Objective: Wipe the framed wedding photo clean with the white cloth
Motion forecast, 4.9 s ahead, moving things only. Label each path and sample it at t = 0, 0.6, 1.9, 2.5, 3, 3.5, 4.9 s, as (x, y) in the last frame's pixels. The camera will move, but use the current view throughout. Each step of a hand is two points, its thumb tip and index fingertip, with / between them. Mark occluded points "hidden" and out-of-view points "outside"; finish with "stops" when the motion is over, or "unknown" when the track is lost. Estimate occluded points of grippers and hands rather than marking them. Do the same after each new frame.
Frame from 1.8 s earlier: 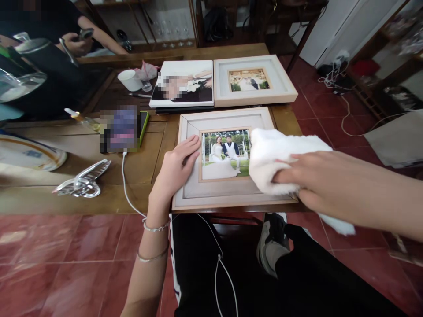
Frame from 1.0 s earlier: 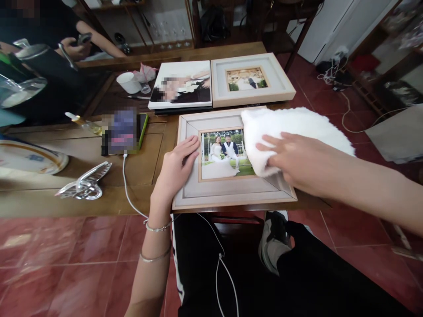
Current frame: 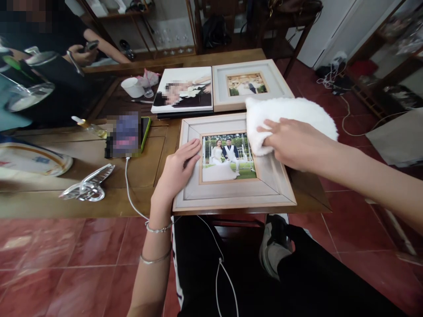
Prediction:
white cloth: (288, 125) (270, 175) (238, 172) (222, 116) (255, 107) (302, 147) (294, 190)
right hand: (278, 145)/(268, 153) (239, 212)/(236, 206) (218, 203)/(216, 201) (218, 136)/(202, 135) (254, 128)/(236, 130) (293, 170)/(282, 178) (282, 226)/(265, 229)

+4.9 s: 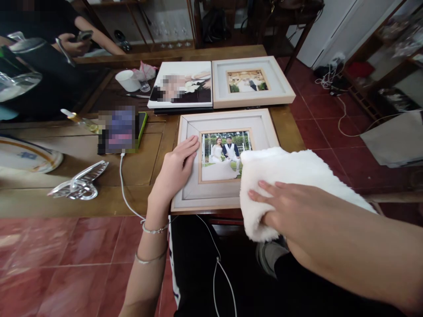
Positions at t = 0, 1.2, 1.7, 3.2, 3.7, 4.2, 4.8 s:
white cloth: (294, 189) (250, 169) (251, 110) (263, 181) (246, 119) (254, 182) (239, 126)
left hand: (197, 153)/(204, 144) (198, 153)/(206, 144) (198, 153)/(206, 143) (196, 154)/(208, 143) (188, 166)/(208, 142) stops
right hand: (282, 226)/(264, 228) (246, 197)/(226, 199) (245, 136)/(226, 132) (259, 220)/(238, 219) (244, 148)/(229, 148) (230, 222)/(244, 227) (230, 159)/(225, 160)

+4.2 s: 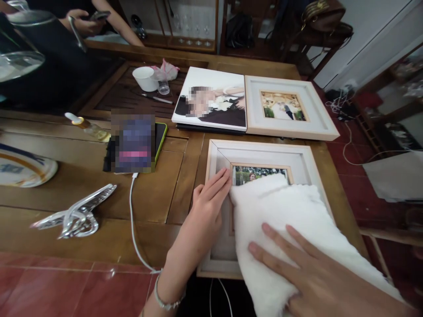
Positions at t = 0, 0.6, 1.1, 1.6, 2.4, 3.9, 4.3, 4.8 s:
white cloth: (294, 242) (274, 161) (280, 213) (252, 169) (328, 207) (341, 240) (305, 156) (336, 213)
left hand: (211, 202)/(237, 179) (211, 201)/(238, 177) (212, 196)/(237, 176) (213, 182)/(217, 156) (225, 185)/(232, 174) (215, 185)/(232, 176) (213, 187)/(232, 178) (212, 188)/(235, 179)
right hand: (270, 303)/(283, 306) (258, 197)/(250, 196) (283, 253)/(260, 253) (232, 205)/(218, 194) (350, 235)/(315, 233) (407, 265)/(345, 244) (300, 182)/(281, 171) (328, 244)/(310, 244)

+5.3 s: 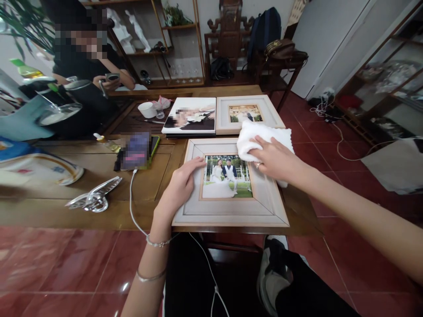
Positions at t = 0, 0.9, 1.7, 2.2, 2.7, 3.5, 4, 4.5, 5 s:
white cloth: (266, 145) (269, 163) (259, 195) (277, 188) (218, 129) (271, 140) (292, 199) (265, 135) (290, 209)
right hand: (257, 161)/(247, 157) (262, 180)/(249, 175) (235, 229)/(229, 216) (257, 216)/(248, 213) (221, 144)/(203, 140) (272, 154)/(257, 156) (292, 224)/(267, 229) (263, 149)/(246, 146) (280, 237)/(270, 240)

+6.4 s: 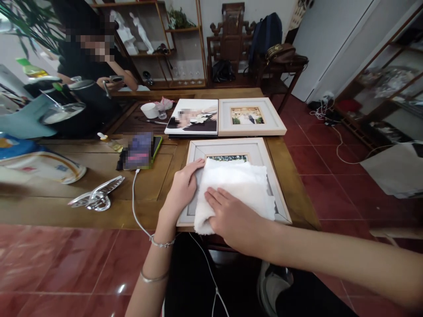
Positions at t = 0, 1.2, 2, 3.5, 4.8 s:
white cloth: (234, 192) (273, 188) (268, 198) (242, 157) (240, 212)
right hand: (216, 225)/(213, 217) (262, 201)/(252, 207) (256, 222)/(247, 229) (239, 180)/(220, 177) (239, 246)/(221, 244)

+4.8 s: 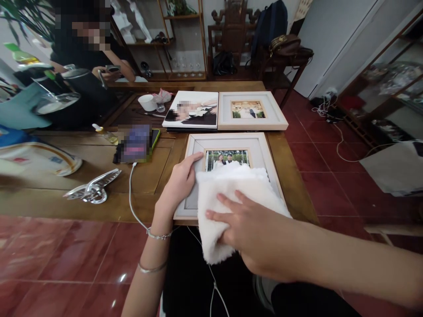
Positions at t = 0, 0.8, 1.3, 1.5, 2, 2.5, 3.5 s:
white cloth: (238, 207) (222, 182) (285, 175) (269, 149) (218, 136) (272, 140) (267, 131)
left hand: (193, 165)/(204, 155) (197, 159)/(203, 147) (205, 167)/(209, 153) (205, 167)/(210, 156) (201, 165)/(210, 159) (196, 165)/(207, 157) (192, 168)/(207, 158)
right hand: (236, 240)/(218, 237) (212, 218)/(202, 218) (302, 199)/(276, 208) (270, 154)/(259, 157) (218, 151)/(203, 154) (278, 155)/(258, 159) (266, 150)/(248, 144)

